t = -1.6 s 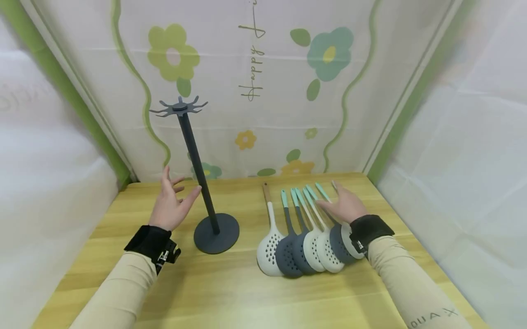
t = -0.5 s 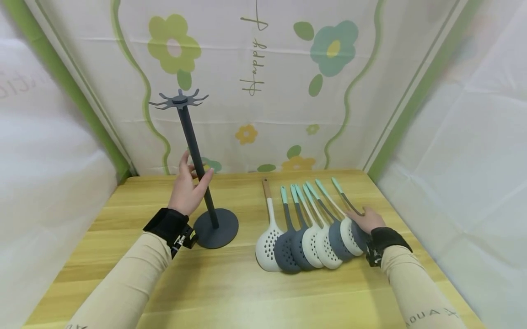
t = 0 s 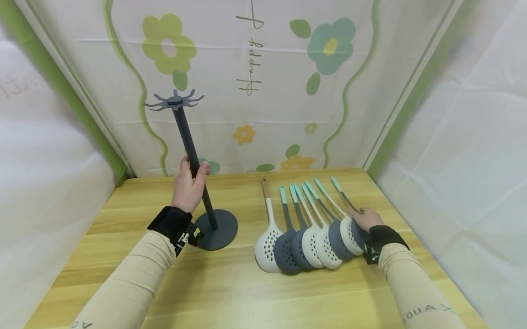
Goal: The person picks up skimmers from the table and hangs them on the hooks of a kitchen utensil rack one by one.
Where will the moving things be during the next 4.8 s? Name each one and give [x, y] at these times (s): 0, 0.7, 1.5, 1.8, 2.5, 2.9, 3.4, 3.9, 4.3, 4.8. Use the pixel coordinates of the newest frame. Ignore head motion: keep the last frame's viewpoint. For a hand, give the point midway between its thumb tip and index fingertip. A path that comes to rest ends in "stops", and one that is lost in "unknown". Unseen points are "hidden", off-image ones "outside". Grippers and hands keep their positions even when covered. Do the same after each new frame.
gray skimmer with mint handle: [352, 205] [350, 203] [352, 201] [352, 198] [353, 191] [354, 187] [348, 182] [342, 179] [335, 175] [321, 174]

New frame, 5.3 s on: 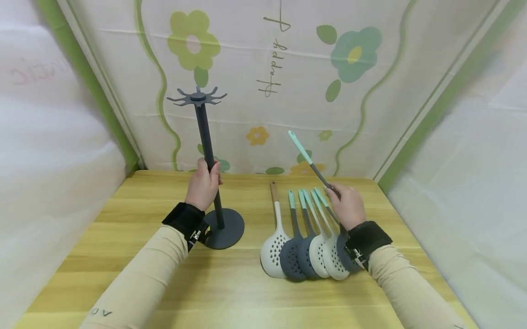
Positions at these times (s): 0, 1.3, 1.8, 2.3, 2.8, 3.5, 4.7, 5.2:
gray skimmer with mint handle: [324, 181] [287, 182] [276, 180] [266, 172] [259, 171] [258, 168] [249, 172] [245, 173]
right hand: [328, 188] [288, 193] [276, 192] [267, 185] [261, 185] [260, 182] [252, 186] [245, 186]

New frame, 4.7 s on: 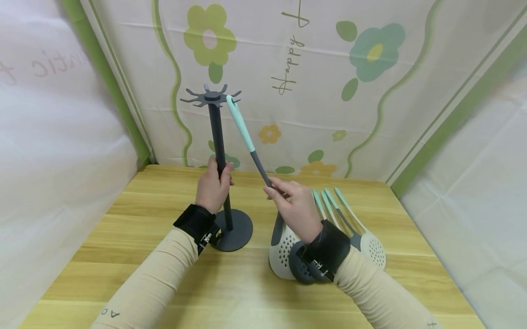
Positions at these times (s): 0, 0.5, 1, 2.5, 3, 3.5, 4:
gray skimmer with mint handle: [262, 171] [257, 172] [251, 172] [242, 170] stops
right hand: [264, 186] [257, 185] [249, 184] [236, 184] [236, 185] [239, 187] [241, 190]

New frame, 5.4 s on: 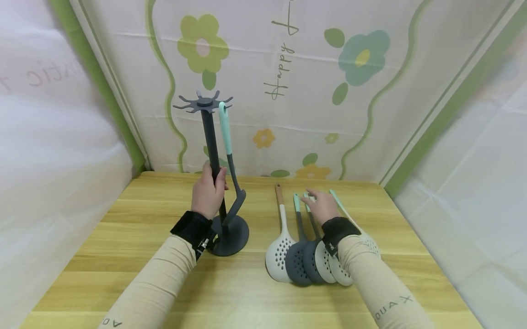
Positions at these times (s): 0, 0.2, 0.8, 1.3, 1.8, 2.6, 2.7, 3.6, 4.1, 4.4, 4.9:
white skimmer with mint handle: [350, 218] [350, 218] [350, 218] [350, 218] [350, 218] [350, 214] [350, 213] [356, 207] [353, 199] [352, 193] [344, 185]
right hand: [305, 194] [317, 194] [339, 200] [350, 210] [353, 219] [355, 226] [357, 225] [358, 212] [353, 203] [350, 196] [342, 187]

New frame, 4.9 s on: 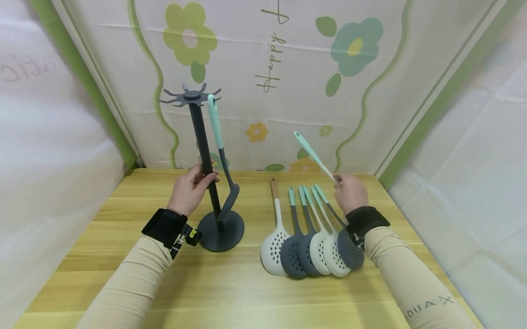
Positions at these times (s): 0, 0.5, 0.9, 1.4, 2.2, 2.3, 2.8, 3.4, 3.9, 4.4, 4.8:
dark gray utensil rack: [207, 168] [208, 169] [210, 169] [213, 170] [219, 171] [219, 171] [220, 171] [220, 172] [227, 173] [233, 173] [232, 174]
white skimmer with mint handle: [333, 178] [320, 177] [313, 178] [306, 178] [298, 178] [298, 178] [293, 176] [290, 175] [288, 170] [284, 166] [282, 165]
left hand: [213, 169] [214, 170] [216, 170] [219, 171] [225, 173] [225, 173] [227, 176] [226, 176] [233, 177] [239, 178] [239, 178]
right hand: [336, 181] [321, 179] [313, 178] [308, 181] [300, 182] [298, 182] [294, 182] [291, 181] [288, 178] [285, 174] [283, 173]

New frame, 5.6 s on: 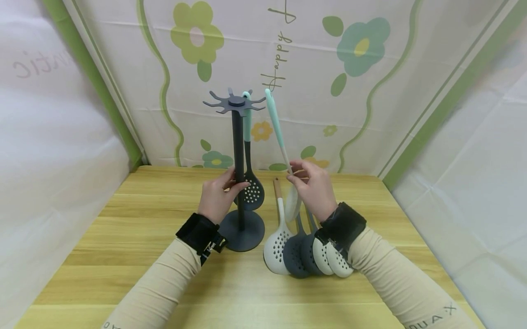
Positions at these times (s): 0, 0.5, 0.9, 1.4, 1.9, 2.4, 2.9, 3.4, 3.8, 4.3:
white skimmer with mint handle: [287, 162] [286, 165] [285, 165] [284, 165] [281, 165] [277, 166] [273, 166] [269, 166] [267, 165] [265, 164]
right hand: [288, 170] [287, 173] [285, 173] [284, 174] [282, 175] [277, 177] [273, 179] [269, 181] [267, 180] [266, 177]

